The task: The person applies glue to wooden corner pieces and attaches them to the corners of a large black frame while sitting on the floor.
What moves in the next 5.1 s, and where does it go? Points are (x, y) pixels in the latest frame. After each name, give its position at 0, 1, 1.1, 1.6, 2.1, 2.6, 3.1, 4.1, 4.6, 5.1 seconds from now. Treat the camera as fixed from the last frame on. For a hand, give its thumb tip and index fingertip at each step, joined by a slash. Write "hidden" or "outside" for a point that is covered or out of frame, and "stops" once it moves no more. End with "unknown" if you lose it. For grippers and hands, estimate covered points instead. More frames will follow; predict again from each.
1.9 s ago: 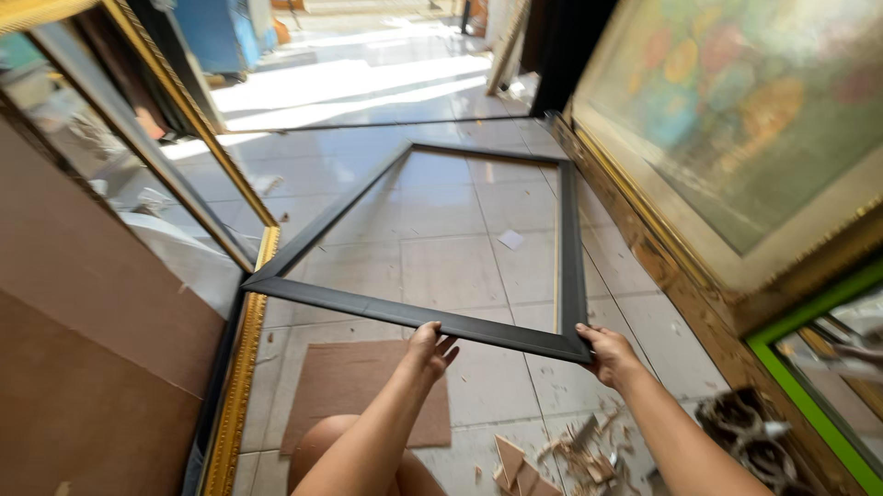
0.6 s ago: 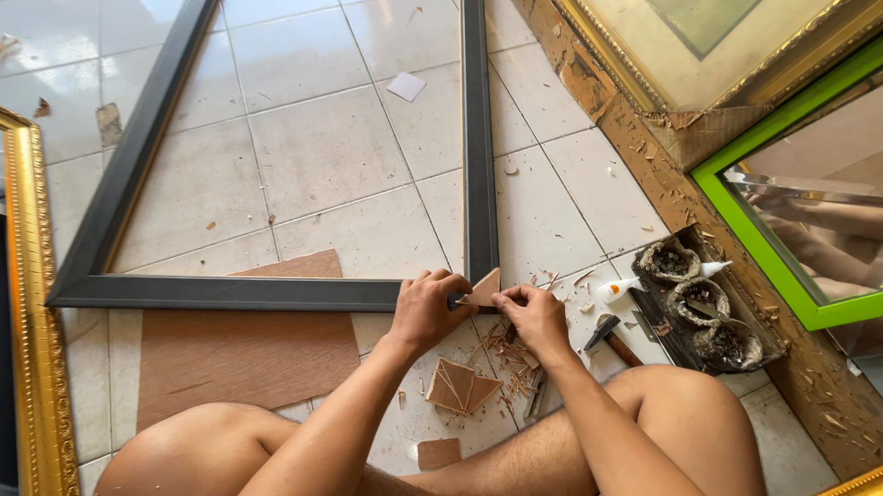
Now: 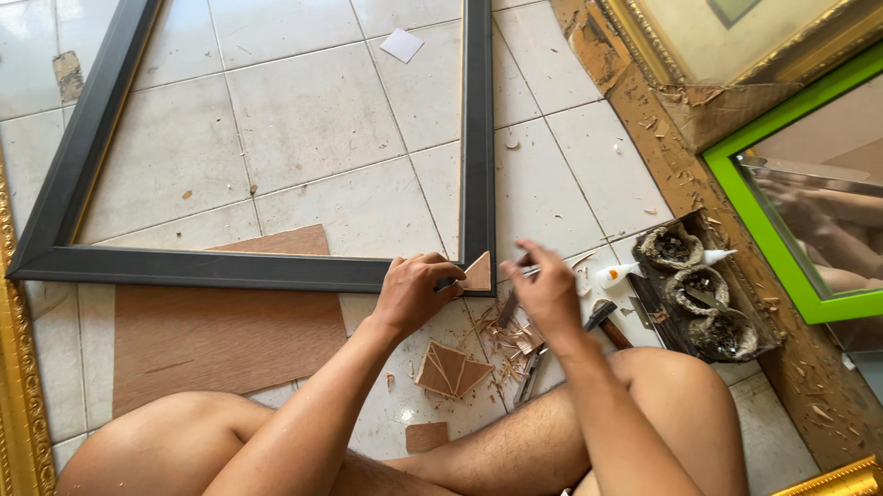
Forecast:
triangular wooden corner piece: (477, 276) (482, 271) (483, 269) (453, 268) (436, 271) stops
white glue bottle with orange label: (613, 276) (615, 262) (594, 257) (510, 268) (504, 279) (506, 280) (513, 273) (504, 279) stops
left hand: (457, 297)/(463, 291) (470, 313)/(479, 297) (468, 318)/(481, 297) (440, 312)/(448, 289) (429, 300)/(431, 275) stops
right hand: (504, 274)/(514, 252) (597, 272)/(614, 283) (584, 264)/(598, 274) (501, 276)/(507, 280) (496, 283)/(505, 288) (498, 290)/(506, 292) (507, 279)/(515, 290) (497, 287)/(515, 305) (495, 282)/(513, 303) (498, 289)/(516, 310)

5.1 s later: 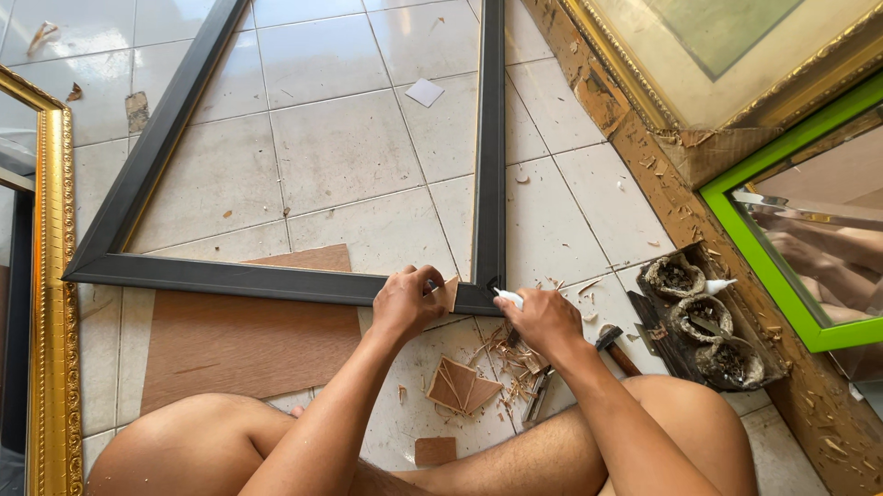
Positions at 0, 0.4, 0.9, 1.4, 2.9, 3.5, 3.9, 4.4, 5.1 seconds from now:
white glue bottle with orange label: (510, 298) (497, 300) (485, 308) (513, 303) hidden hidden hidden hidden hidden
small white glue bottle: (716, 287) (716, 287) (716, 287) (716, 287) (716, 287) (722, 286) (726, 285) (650, 225) (458, 254)
left hand: (443, 319)/(442, 296) (444, 319)/(442, 295) (444, 318)/(441, 294) (447, 317)/(442, 293) (385, 282)/(386, 278) (436, 301)/(437, 296) (578, 341)/(581, 335) (485, 317)/(488, 318) (450, 281)/(452, 264)
right hand: (505, 309)/(522, 330) (489, 309)/(507, 330) (475, 319)/(494, 335) (497, 306)/(516, 336) (430, 255)/(433, 241) (621, 266)/(620, 245) (737, 300)/(722, 309) (691, 223)/(687, 226) (443, 268)/(445, 261)

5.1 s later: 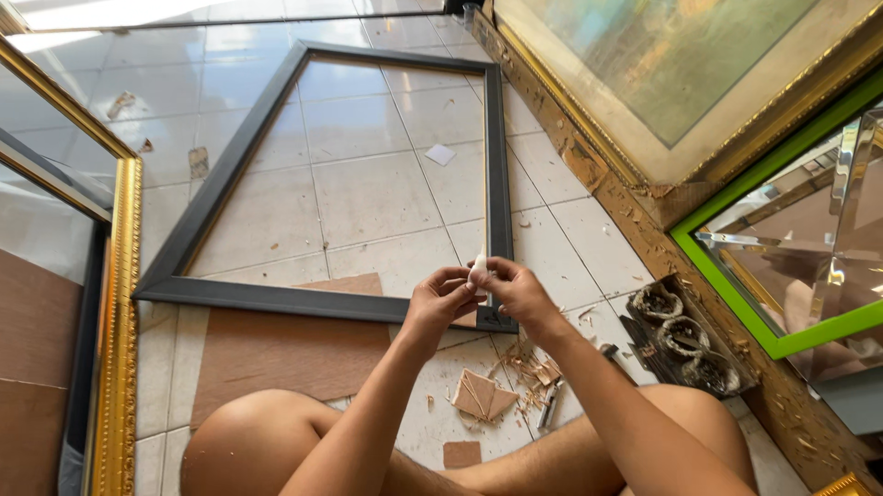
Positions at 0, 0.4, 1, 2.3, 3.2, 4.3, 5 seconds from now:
triangular wooden corner piece: (466, 318) (466, 312) (467, 313) (466, 314) (467, 313) (502, 317) (504, 316)
small white glue bottle: (479, 271) (519, 319) (516, 327) (517, 315) (528, 302) (560, 281) (560, 281)
left hand: (476, 289)/(476, 278) (462, 321)/(456, 311) (462, 329)/(455, 323) (459, 330)/(454, 320) (458, 329)/(453, 319) (491, 324)/(491, 316) (475, 314)/(470, 305)
right hand: (475, 272)/(474, 270) (515, 329)/(519, 332) (511, 337)/(520, 341) (505, 320)/(522, 345) (516, 304)/(527, 330) (533, 311)/(552, 293) (513, 333)/(521, 297)

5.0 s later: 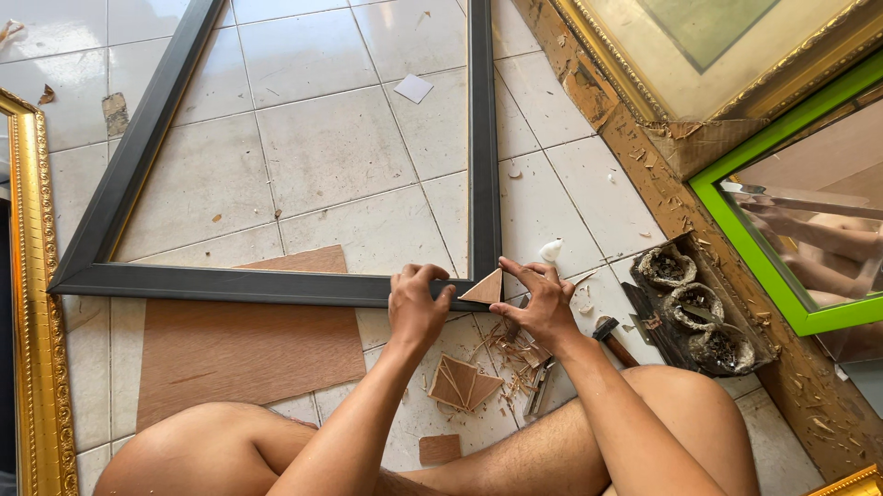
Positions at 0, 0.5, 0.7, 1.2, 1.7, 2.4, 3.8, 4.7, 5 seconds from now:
large black picture frame: (310, 138) (310, 138) (310, 138) (310, 138) (310, 138) (310, 138) (316, 133) (325, 133) (351, 141)
triangular wooden corner piece: (486, 289) (488, 291) (488, 290) (491, 287) (483, 283) (480, 288) (484, 289) (556, 91) (556, 91)
left hand: (450, 293)/(443, 282) (463, 319)/(464, 306) (467, 323)/(474, 309) (479, 341)/(490, 304) (482, 363)/(485, 308) (482, 362)/(481, 309) (465, 296)/(455, 316) (348, 291)/(354, 298) (418, 285)/(423, 287)
right hand: (494, 312)/(504, 269) (495, 313)/(503, 268) (494, 310)/(501, 268) (502, 299)/(511, 270) (499, 313)/(486, 296) (507, 305)/(485, 302) (499, 272)/(496, 299) (562, 248)/(558, 248) (466, 267)/(467, 267)

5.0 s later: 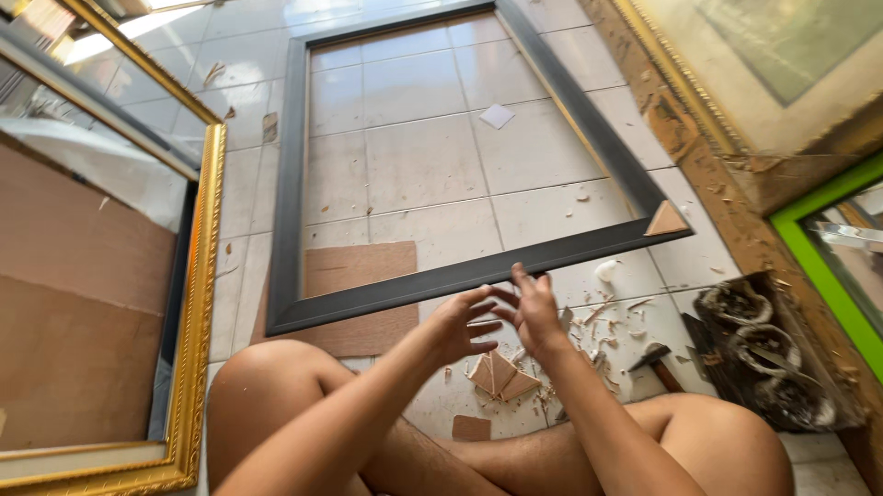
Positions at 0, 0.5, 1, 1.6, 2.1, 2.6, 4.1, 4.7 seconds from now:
large black picture frame: (435, 158) (409, 134) (358, 116) (345, 162) (542, 356) stops
left hand: (472, 283)/(478, 288) (326, 242)/(287, 253) (355, 229)/(340, 250) (414, 290)/(390, 299) (507, 396)/(505, 365) (590, 446)/(600, 440) outside outside
right hand: (518, 274)/(521, 277) (527, 257)/(545, 257) (508, 193)/(529, 199) (475, 381)/(500, 353) (544, 375)/(548, 362) outside outside outside

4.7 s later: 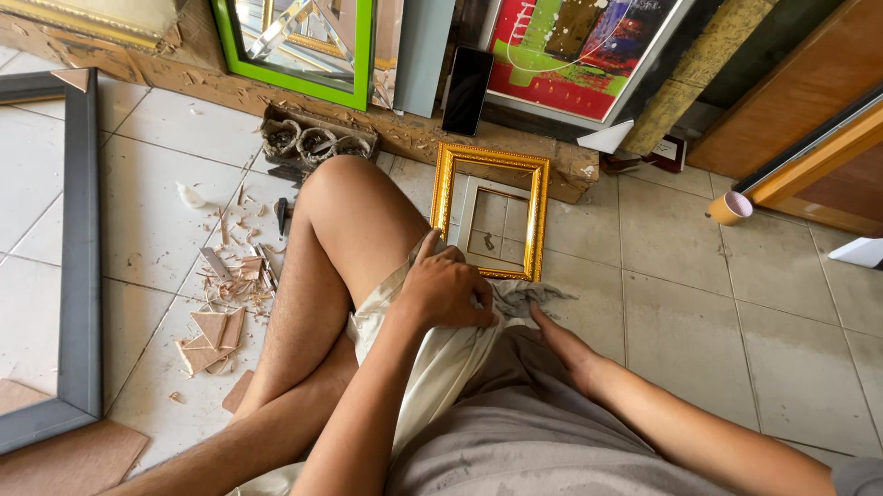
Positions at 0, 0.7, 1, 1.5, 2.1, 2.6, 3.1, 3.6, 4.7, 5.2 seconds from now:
small orange glue box: hidden hidden hidden hidden hidden hidden (546, 307) (522, 255) (155, 353) outside
left hand: (497, 321)/(488, 316) (485, 333)/(493, 330) (487, 335)/(490, 330) (500, 357)/(496, 345) (496, 332)/(494, 335) (488, 333)/(493, 334) (495, 338)/(496, 335) (529, 322)/(520, 278) (81, 361)/(88, 385) outside
right hand: (524, 326)/(505, 352) (508, 353)/(499, 356) (512, 346)/(506, 355) (524, 361)/(521, 369) (509, 342)/(495, 363) (541, 354)/(539, 363) (531, 343)/(532, 329) (509, 270)/(513, 267) (155, 321)/(183, 355) (27, 257)/(28, 264)

